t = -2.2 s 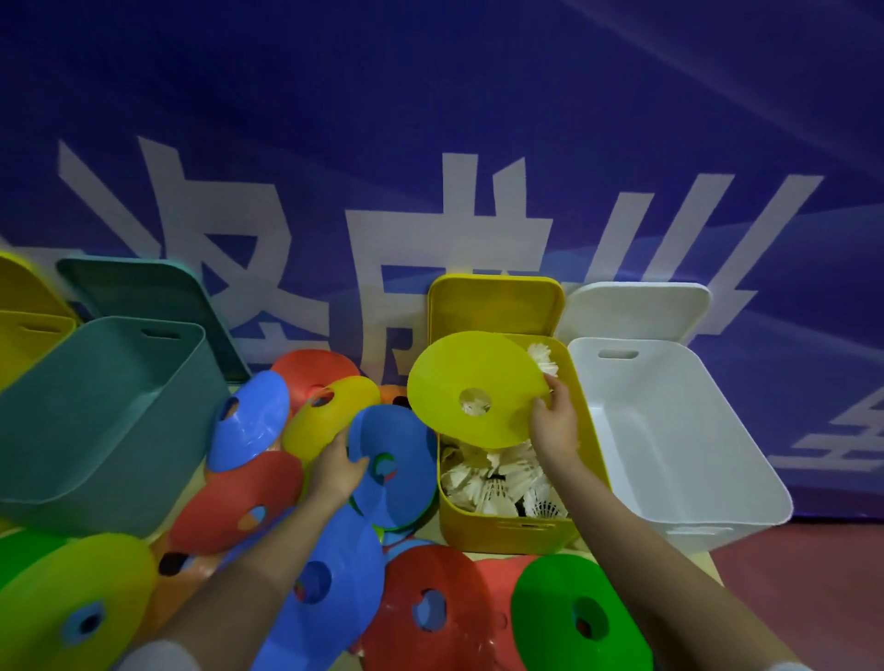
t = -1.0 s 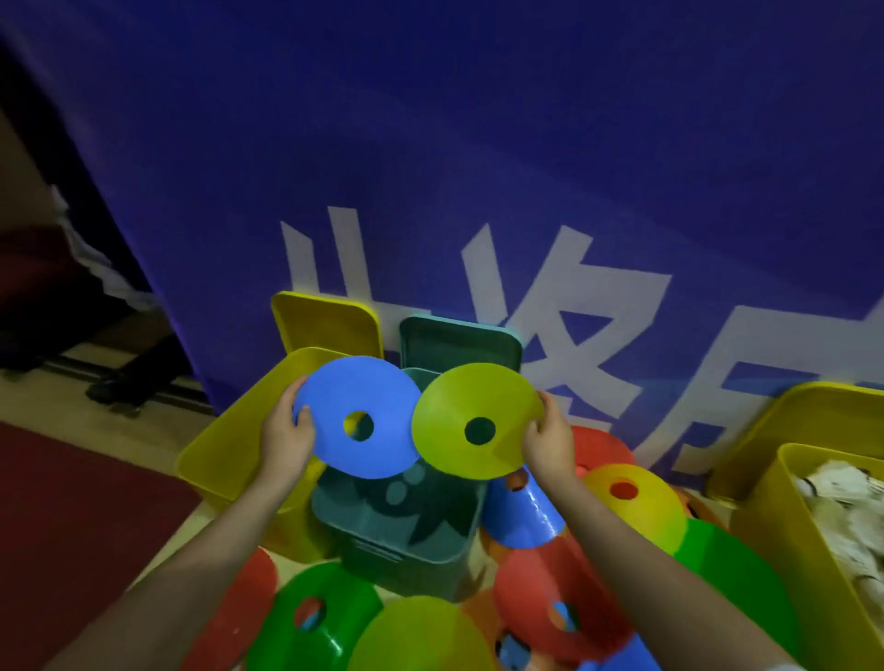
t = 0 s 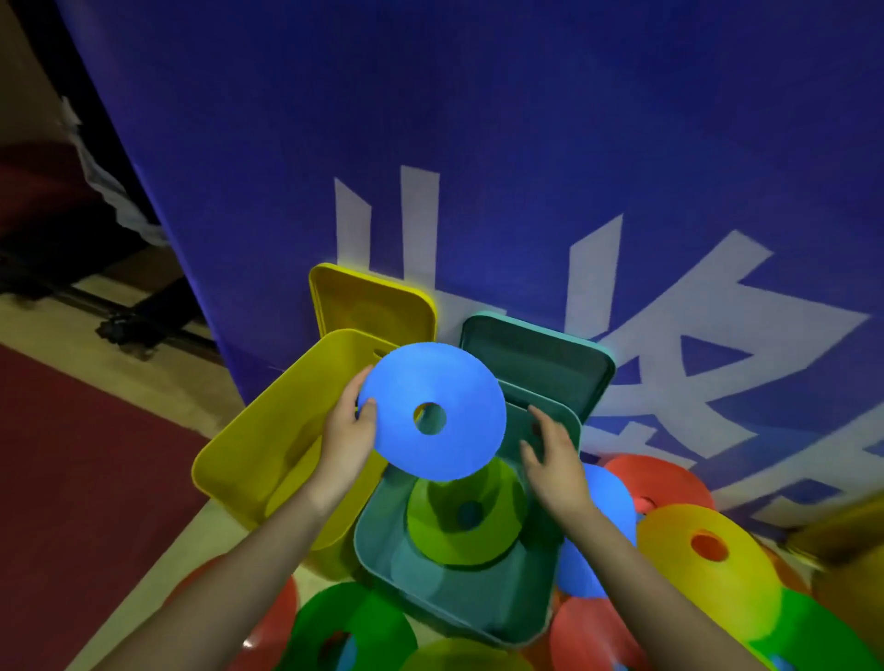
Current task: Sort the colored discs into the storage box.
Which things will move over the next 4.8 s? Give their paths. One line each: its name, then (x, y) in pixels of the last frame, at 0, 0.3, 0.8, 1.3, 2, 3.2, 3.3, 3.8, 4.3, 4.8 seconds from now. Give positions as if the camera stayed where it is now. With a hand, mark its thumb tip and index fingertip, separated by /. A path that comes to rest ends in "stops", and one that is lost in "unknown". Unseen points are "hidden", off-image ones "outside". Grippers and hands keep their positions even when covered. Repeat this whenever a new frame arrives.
blue disc cone: (432, 412) (492, 481) (469, 505) (449, 491) stops
red disc cone: (597, 641) (597, 641) (597, 641) (597, 641) (634, 669) (680, 617) (667, 610) (574, 599) (500, 563) (499, 502)
yellow disc cone: (709, 567) (709, 567) (709, 567) (709, 567) (706, 564) (748, 490) (766, 511) (611, 636) (593, 635) (691, 532)
left hand: (371, 399)/(370, 367) (443, 462)/(449, 423) (457, 494)/(439, 466) (554, 516)/(570, 492) (583, 652)/(560, 603) (571, 545)/(576, 513) (557, 539)/(558, 503) (476, 528)/(477, 490) (420, 497)/(422, 462) (432, 466)/(437, 432)
right hand: (523, 446)/(533, 411) (575, 502)/(584, 479) (556, 509)/(554, 493) (679, 587)/(665, 577) (724, 633)/(710, 554) (760, 521)/(774, 483) (815, 510)/(792, 479) (663, 610)/(677, 596) (666, 630)/(665, 599) (789, 611)/(793, 571)

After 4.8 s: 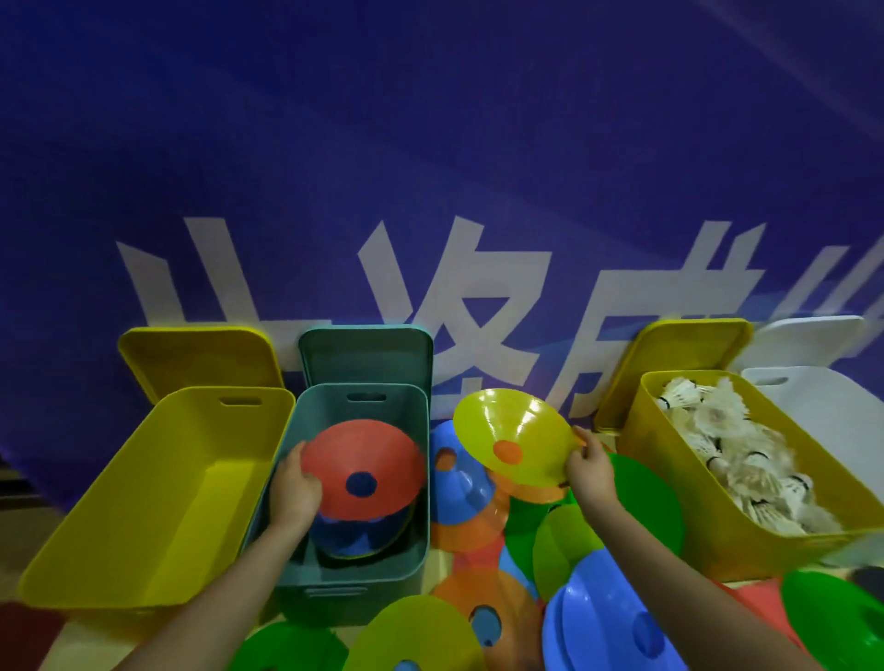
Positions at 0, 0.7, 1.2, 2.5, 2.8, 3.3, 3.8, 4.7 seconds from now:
red disc cone: (362, 470) (336, 513) (336, 513) hidden hidden hidden hidden hidden
yellow disc cone: (515, 437) (402, 438) (341, 489) (381, 510) stops
yellow disc cone: (413, 641) (413, 641) (413, 641) outside outside (521, 620) (554, 553) (381, 477)
orange disc cone: (532, 488) (532, 488) (532, 488) (532, 488) (532, 488) (530, 453) (532, 425) (494, 441)
left hand: (306, 475)/(303, 445) (303, 453)/(302, 422) (270, 468)/(272, 438) outside/(344, 638) (391, 660)/(377, 609) (423, 643)/(399, 595) (438, 566)/(426, 522) (312, 489)/(297, 451)
right hand: (576, 456)/(574, 431) (461, 431)/(456, 402) (362, 479)/(373, 445) (566, 514)/(553, 502) (562, 493)/(559, 469) (523, 505)/(517, 447) (550, 388)/(541, 379) (548, 437)/(541, 414)

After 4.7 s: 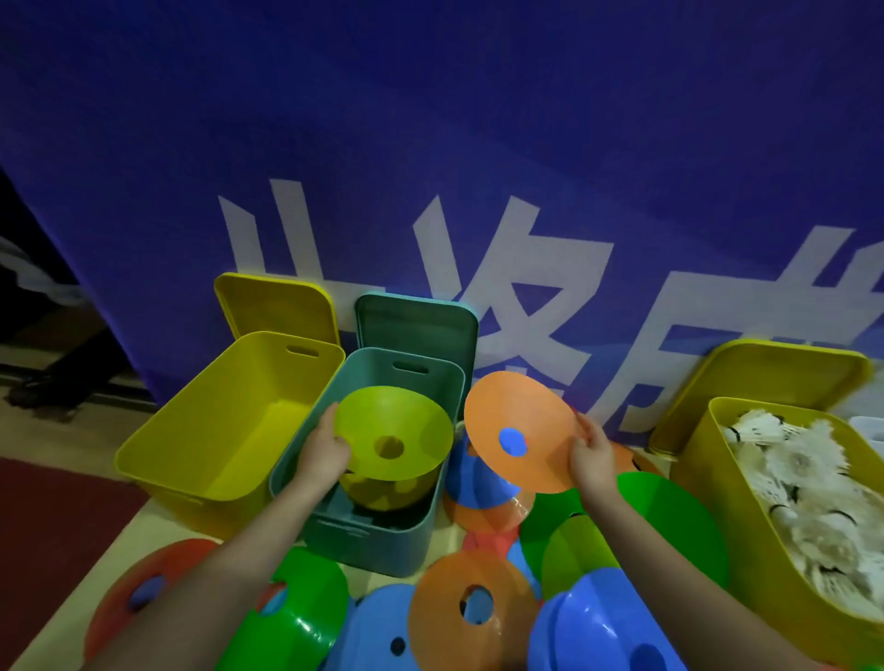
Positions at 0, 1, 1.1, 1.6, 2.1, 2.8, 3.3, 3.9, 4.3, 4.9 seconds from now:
yellow disc cone: (392, 434) (336, 430) (336, 430) (336, 430) hidden hidden hidden hidden hidden hidden
orange disc cone: (522, 432) (449, 414) (426, 406) (369, 441) (385, 474) stops
blue disc cone: (619, 629) (619, 629) (619, 629) (619, 629) (619, 629) (619, 629) (618, 653) (591, 541) (552, 513) (535, 518)
green disc cone: (674, 523) (674, 523) (674, 523) (674, 523) (674, 523) (674, 523) (674, 523) (674, 523) (649, 522) (643, 520)
left hand: (340, 436)/(335, 400) (359, 419)/(366, 393) (345, 398)/(353, 375) (322, 410)/(324, 376) (327, 404)/(334, 386) (547, 547)/(559, 529) (558, 603)/(555, 584) (546, 496)/(548, 511) (494, 513)/(485, 474) (473, 520)/(469, 486)
right hand: (579, 440)/(577, 416) (504, 415)/(516, 392) (480, 409)/(492, 377) (398, 422)/(410, 414) (400, 415)/(405, 402) (662, 600)/(675, 583) (627, 617)/(649, 595) (621, 521)/(610, 523) (669, 501)/(671, 486) (659, 469)/(651, 454)

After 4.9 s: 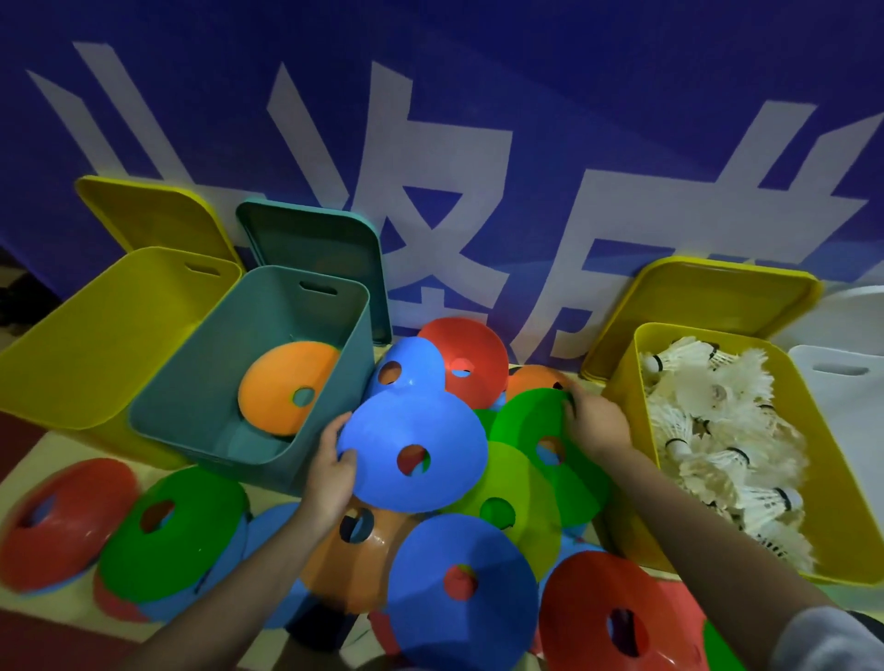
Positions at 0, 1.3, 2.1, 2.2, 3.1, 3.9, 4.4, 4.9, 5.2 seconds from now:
blue disc cone: (413, 450) (269, 368) (247, 408) (247, 408) (247, 408) hidden hidden hidden hidden
green disc cone: (550, 448) (389, 353) (287, 345) (281, 356) (285, 392) stops
blue disc cone: (407, 369) (407, 369) (407, 369) (407, 369) (407, 369) (407, 381) (419, 366) (411, 391) (409, 411)
yellow disc cone: (506, 502) (506, 502) (506, 502) (506, 502) (506, 502) (470, 469) (482, 463) (499, 468) (496, 472)
left hand: (352, 450)/(354, 416) (233, 359)/(241, 337) (204, 330)/(199, 295) (205, 344)/(204, 309) (218, 344)/(224, 314) (448, 414)/(427, 380) (441, 399)/(416, 365) (368, 373)/(376, 357) (375, 407)/(381, 378)
right hand: (567, 400)/(566, 383) (431, 370)/(441, 350) (337, 333)/(339, 292) (322, 341)/(325, 297) (374, 374)/(373, 352) (454, 483)/(500, 431) (478, 457)/(515, 420) (450, 451)/(491, 416) (441, 512)/(486, 472)

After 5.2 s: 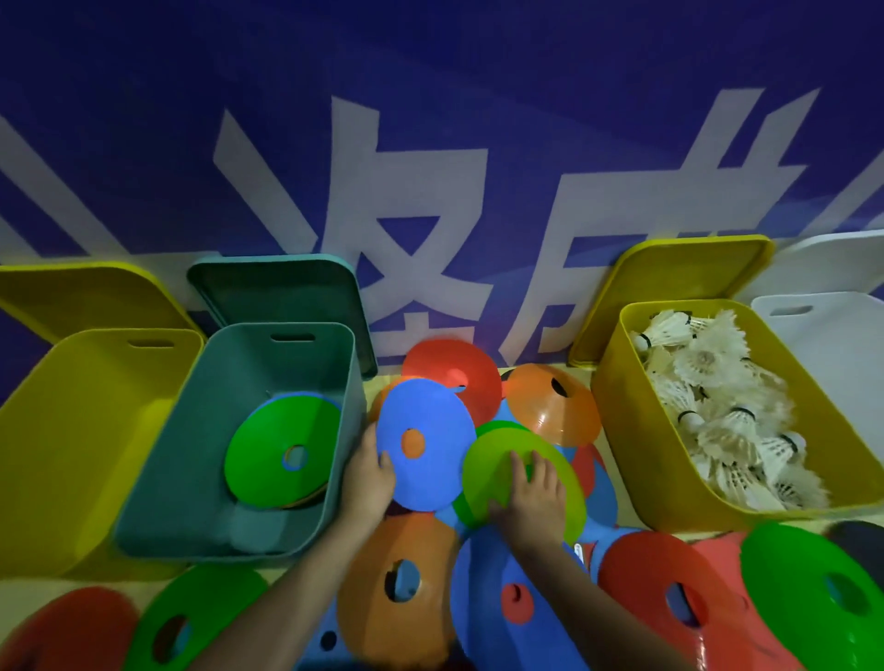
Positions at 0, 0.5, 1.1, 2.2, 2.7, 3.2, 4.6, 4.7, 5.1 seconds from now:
blue disc cone: (423, 444) (409, 434) (418, 428) (411, 413) (241, 417) (261, 441) hidden hidden hidden
yellow disc cone: (519, 481) (508, 470) (516, 475) (583, 406) (417, 379) (353, 382) (282, 455) stops
left hand: (388, 450)/(386, 418) (377, 453)/(368, 413) (375, 455)/(368, 414) (348, 427)/(332, 378) (191, 421)/(181, 375) (234, 432)/(239, 403) (169, 422)/(169, 407) (177, 428)/(184, 401) (343, 517)/(367, 506)
right hand: (481, 539)/(511, 485) (457, 514)/(504, 454) (463, 518)/(480, 455) (624, 368)/(611, 340) (494, 359)/(487, 342) (426, 374)/(423, 356) (306, 405)/(301, 376) (373, 406)/(368, 382) (526, 494)/(524, 478)

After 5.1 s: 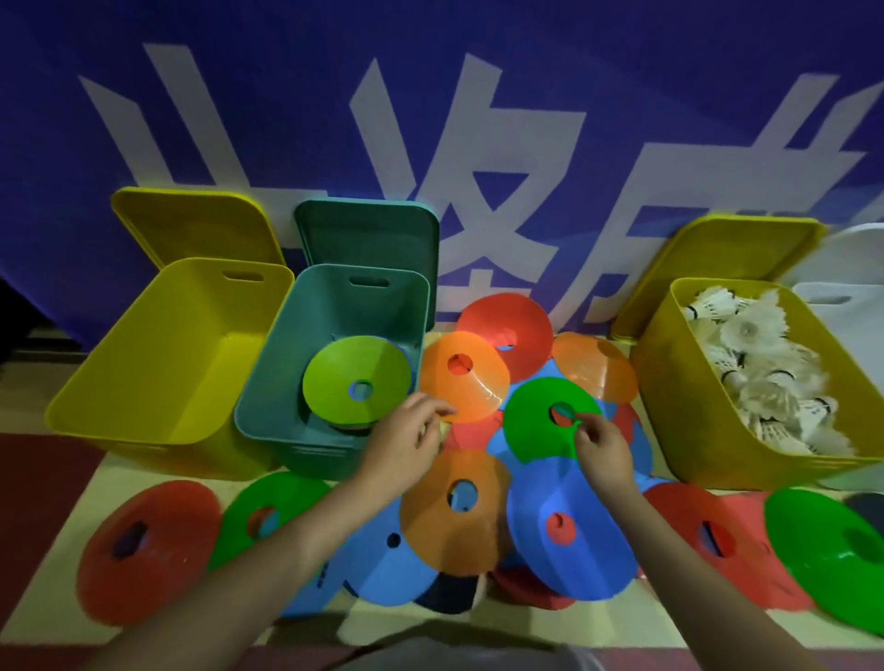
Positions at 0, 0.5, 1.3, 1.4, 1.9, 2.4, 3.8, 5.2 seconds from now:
orange disc cone: (460, 508) (459, 508) (484, 504) (490, 501) (564, 431) (519, 496) (328, 340) (297, 376)
blue disc cone: (568, 527) (564, 527) (567, 534) (570, 536) (603, 493) (643, 512) (459, 337) (346, 372)
left hand: (435, 417)/(454, 411) (445, 480)/(427, 482) (461, 461)/(458, 450) (467, 455)/(465, 437) (540, 430)/(556, 415) (494, 508)/(479, 476) (270, 329)/(264, 305) (280, 331)/(280, 302)
right hand: (580, 429)/(576, 419) (595, 499)/(596, 468) (592, 483)/(588, 475) (592, 484)/(588, 469) (647, 468)/(638, 453) (693, 489)/(676, 475) (518, 343)/(520, 320) (384, 365)/(400, 346)

